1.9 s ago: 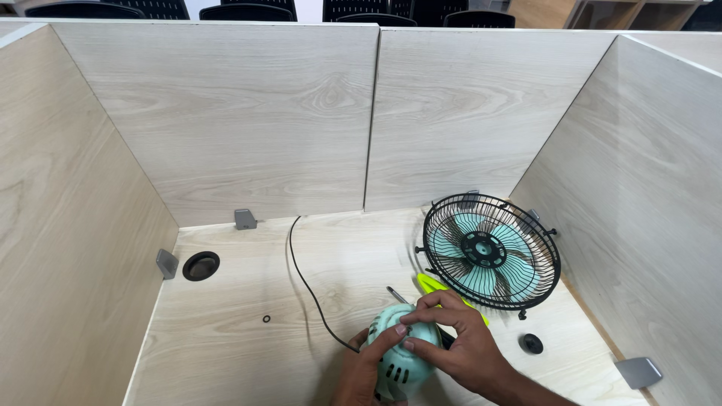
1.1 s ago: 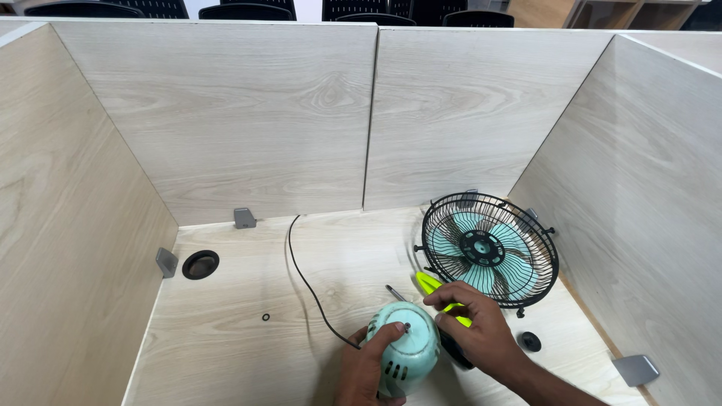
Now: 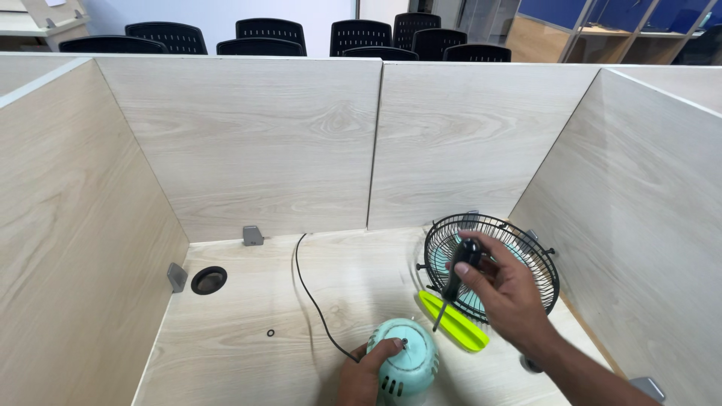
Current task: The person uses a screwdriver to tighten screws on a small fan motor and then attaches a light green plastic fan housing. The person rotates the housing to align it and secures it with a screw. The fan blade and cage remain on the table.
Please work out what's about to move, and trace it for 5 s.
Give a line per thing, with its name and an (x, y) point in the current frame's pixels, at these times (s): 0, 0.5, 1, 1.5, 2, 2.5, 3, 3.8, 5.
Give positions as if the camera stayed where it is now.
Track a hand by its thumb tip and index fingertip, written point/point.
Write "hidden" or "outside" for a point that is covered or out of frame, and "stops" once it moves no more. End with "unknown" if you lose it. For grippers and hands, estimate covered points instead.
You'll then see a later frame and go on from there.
black-handled screwdriver: (452, 286) (436, 267) (431, 282) (429, 284) (419, 288) (428, 284) (429, 283) (429, 281) (430, 289)
right hand: (460, 270)/(457, 239) (458, 233)/(453, 186) (450, 247)/(444, 202) (446, 252)/(441, 204) (430, 261)/(425, 207) (430, 256)/(431, 211) (443, 246)/(434, 207) (440, 245)/(438, 203) (436, 252)/(437, 211)

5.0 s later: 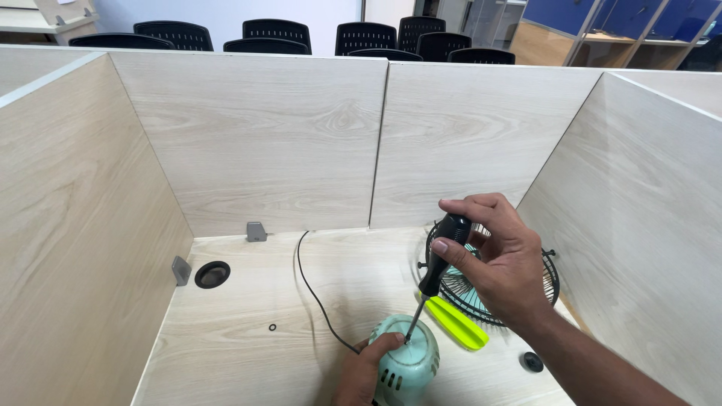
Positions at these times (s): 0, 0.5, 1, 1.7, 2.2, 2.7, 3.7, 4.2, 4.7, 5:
right hand: (438, 247)/(440, 207) (449, 249)/(442, 210) (439, 244)/(438, 210) (433, 250)/(432, 213) (430, 257)/(428, 210) (430, 260)/(428, 208) (430, 260)/(425, 214) (426, 263)/(423, 219) (432, 259)/(428, 216) (434, 259)/(432, 217)

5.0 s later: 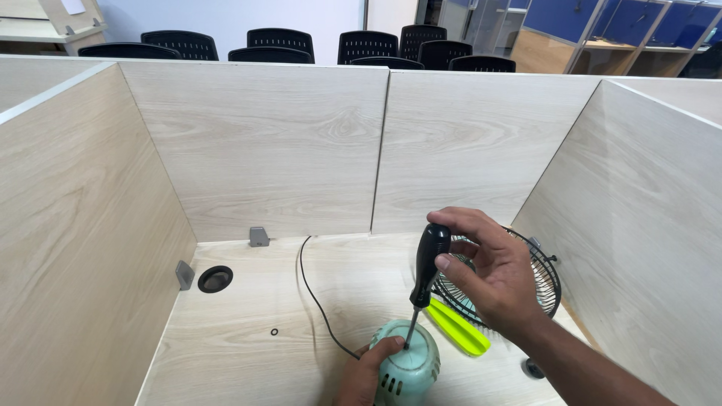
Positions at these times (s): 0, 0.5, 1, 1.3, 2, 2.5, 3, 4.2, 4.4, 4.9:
right hand: (435, 262)/(433, 222) (434, 258)/(440, 227) (430, 270)/(432, 238) (434, 270)/(432, 237) (433, 269)/(425, 236) (426, 269)/(425, 235) (431, 273)/(425, 239) (428, 277)/(430, 241) (425, 273)/(433, 240) (430, 266)/(426, 235)

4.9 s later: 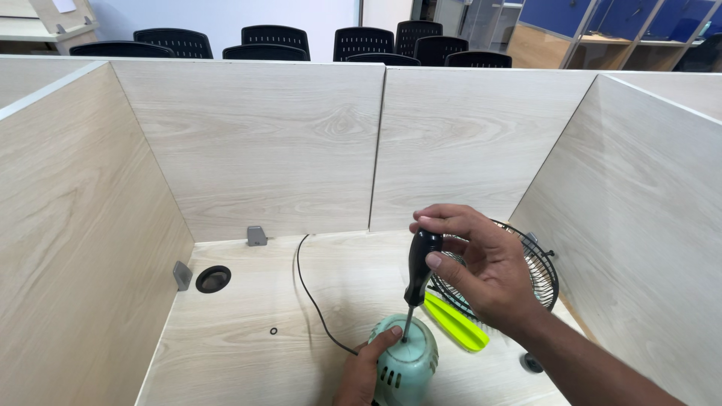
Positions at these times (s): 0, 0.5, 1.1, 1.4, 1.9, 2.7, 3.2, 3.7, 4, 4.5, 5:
right hand: (427, 263)/(423, 232) (423, 258)/(427, 228) (431, 262)/(434, 236) (421, 263)/(430, 233) (429, 267)/(436, 240) (432, 272)/(435, 241) (426, 273)/(433, 236) (422, 269)/(438, 233) (425, 271)/(428, 236) (417, 275)/(425, 235) (428, 275)/(422, 236)

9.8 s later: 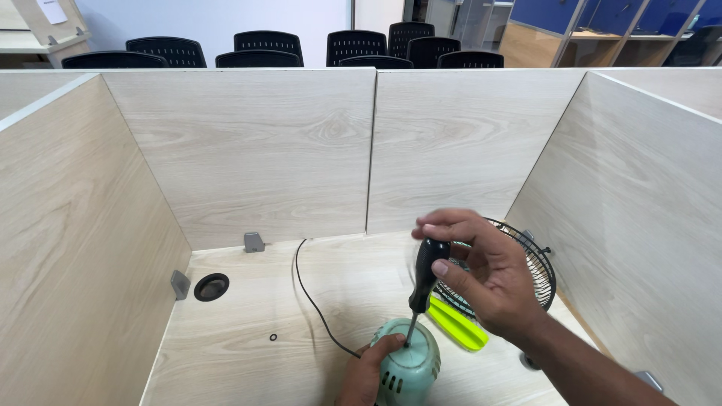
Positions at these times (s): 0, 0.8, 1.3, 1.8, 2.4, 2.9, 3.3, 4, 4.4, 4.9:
right hand: (433, 271)/(429, 241) (431, 278)/(432, 242) (429, 271)/(437, 241) (420, 275)/(430, 239) (427, 274)/(428, 235) (423, 276)/(424, 239) (422, 273)/(423, 234) (423, 277)/(422, 236) (410, 285)/(417, 240) (412, 279)/(423, 239)

